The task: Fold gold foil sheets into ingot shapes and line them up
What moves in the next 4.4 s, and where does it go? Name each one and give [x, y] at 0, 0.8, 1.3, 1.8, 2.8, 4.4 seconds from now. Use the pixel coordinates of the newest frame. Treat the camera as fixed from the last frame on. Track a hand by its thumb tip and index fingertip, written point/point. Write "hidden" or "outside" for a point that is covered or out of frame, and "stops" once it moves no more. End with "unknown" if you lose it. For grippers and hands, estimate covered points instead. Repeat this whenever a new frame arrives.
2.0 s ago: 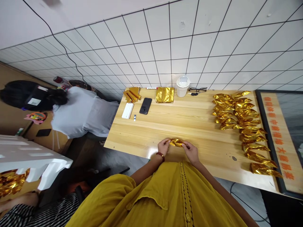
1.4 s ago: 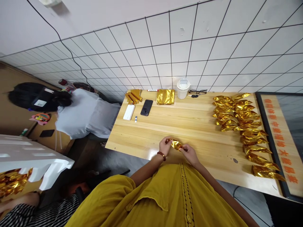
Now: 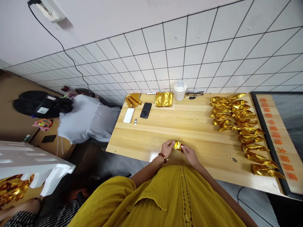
gold foil ingot: [178, 146] [181, 146] [180, 145] [208, 141] [227, 137] [227, 137]
gold foil sheet with beige back: [164, 99] [164, 99] [164, 99] [164, 99] [164, 99] [163, 115]
left hand: [177, 142]/[177, 143] [178, 144]/[178, 143] [176, 142]/[176, 142] [167, 143]/[160, 134] [164, 142]/[160, 135] [161, 116]/[161, 117]
right hand: [181, 145]/[178, 147] [185, 143]/[182, 145] [186, 145]/[184, 146] [219, 141]/[215, 139] [191, 143]/[193, 136] [191, 142]/[194, 134]

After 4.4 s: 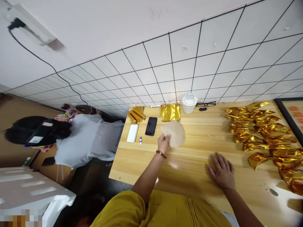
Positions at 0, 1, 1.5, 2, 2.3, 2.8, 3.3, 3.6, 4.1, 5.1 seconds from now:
gold foil sheet with beige back: [173, 133] [181, 163] [181, 160] [183, 160] [181, 161] stops
left hand: [170, 134]/[170, 134] [176, 158]/[176, 155] [179, 162]/[179, 153] [181, 164]/[179, 153] [179, 164]/[177, 152] [182, 168]/[180, 155] [179, 168]/[172, 153] [187, 171]/[183, 155] [185, 168]/[181, 153] [185, 167]/[179, 152]
right hand: [210, 165]/[212, 154] [190, 172]/[190, 159] [180, 171]/[179, 158] [191, 170]/[193, 156] [181, 171]/[181, 159] [180, 172]/[179, 159] [190, 171]/[193, 157] [180, 171]/[176, 158] [179, 170]/[177, 157] [179, 169]/[178, 155]

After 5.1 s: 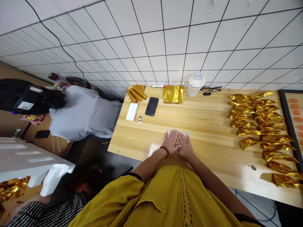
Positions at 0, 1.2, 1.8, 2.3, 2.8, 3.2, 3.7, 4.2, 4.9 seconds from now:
gold foil sheet with beige back: [179, 140] [180, 134] stops
left hand: [182, 145]/[177, 133] [179, 140]/[177, 128] [177, 142]/[176, 131] [170, 148]/[174, 141] stops
right hand: [175, 147]/[176, 135] [181, 140]/[184, 129] [184, 141]/[186, 130] [188, 145]/[194, 133] [181, 141]/[184, 130] [169, 145]/[166, 133] [167, 143]/[166, 130] [177, 142]/[180, 131] [174, 146]/[174, 135]

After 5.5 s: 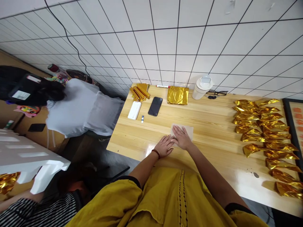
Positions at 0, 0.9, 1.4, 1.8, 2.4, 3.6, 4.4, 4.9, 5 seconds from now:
left hand: [173, 150]/[175, 142] [173, 149]/[175, 142] [173, 149]/[175, 141] [173, 149]/[175, 141] [173, 146]/[175, 141] [172, 139]/[174, 138] [171, 137]/[171, 130] [171, 137]/[172, 138] [170, 137]/[172, 138]
right hand: [172, 139]/[172, 128] [172, 140]/[173, 130] [175, 150]/[178, 139] [175, 150]/[178, 139] [183, 150]/[190, 138] [189, 143]/[189, 138] [188, 139]/[191, 133] [192, 139]/[190, 137] [193, 139]/[190, 139]

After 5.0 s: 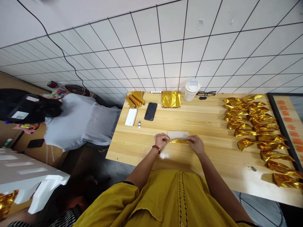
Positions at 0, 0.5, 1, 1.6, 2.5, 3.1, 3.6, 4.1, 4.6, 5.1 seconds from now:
left hand: [167, 140]/[169, 141] [168, 142]/[169, 142] [180, 155]/[181, 145] [179, 155]/[179, 144] [177, 155]/[173, 139] [163, 138]/[161, 131] [147, 180]/[148, 180] [179, 146]/[179, 137] [179, 147]/[177, 137] [177, 147]/[173, 135]
right hand: [190, 140]/[186, 140] [185, 139]/[187, 140] [185, 139]/[187, 140] [178, 151]/[180, 141] [179, 151]/[181, 140] [179, 151]/[182, 140] [178, 151]/[182, 139] [180, 151]/[182, 140] [178, 148]/[179, 137] [182, 145]/[187, 135]

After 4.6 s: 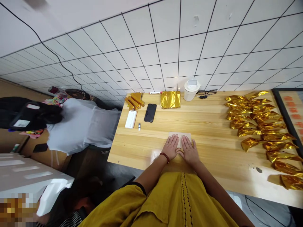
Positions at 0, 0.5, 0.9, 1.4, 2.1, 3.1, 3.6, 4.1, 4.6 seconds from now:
left hand: [179, 148]/[177, 137] [178, 148]/[173, 136] [177, 148]/[172, 136] [183, 152]/[181, 141] [179, 150]/[178, 140] [183, 144]/[177, 134] [181, 143]/[174, 131] stops
right hand: [178, 149]/[180, 138] [182, 146]/[187, 135] [181, 144]/[183, 134] [185, 147]/[189, 137] [182, 160]/[182, 148] [182, 159]/[182, 147] [182, 159]/[182, 147] [183, 158]/[183, 149] [188, 146]/[192, 138]

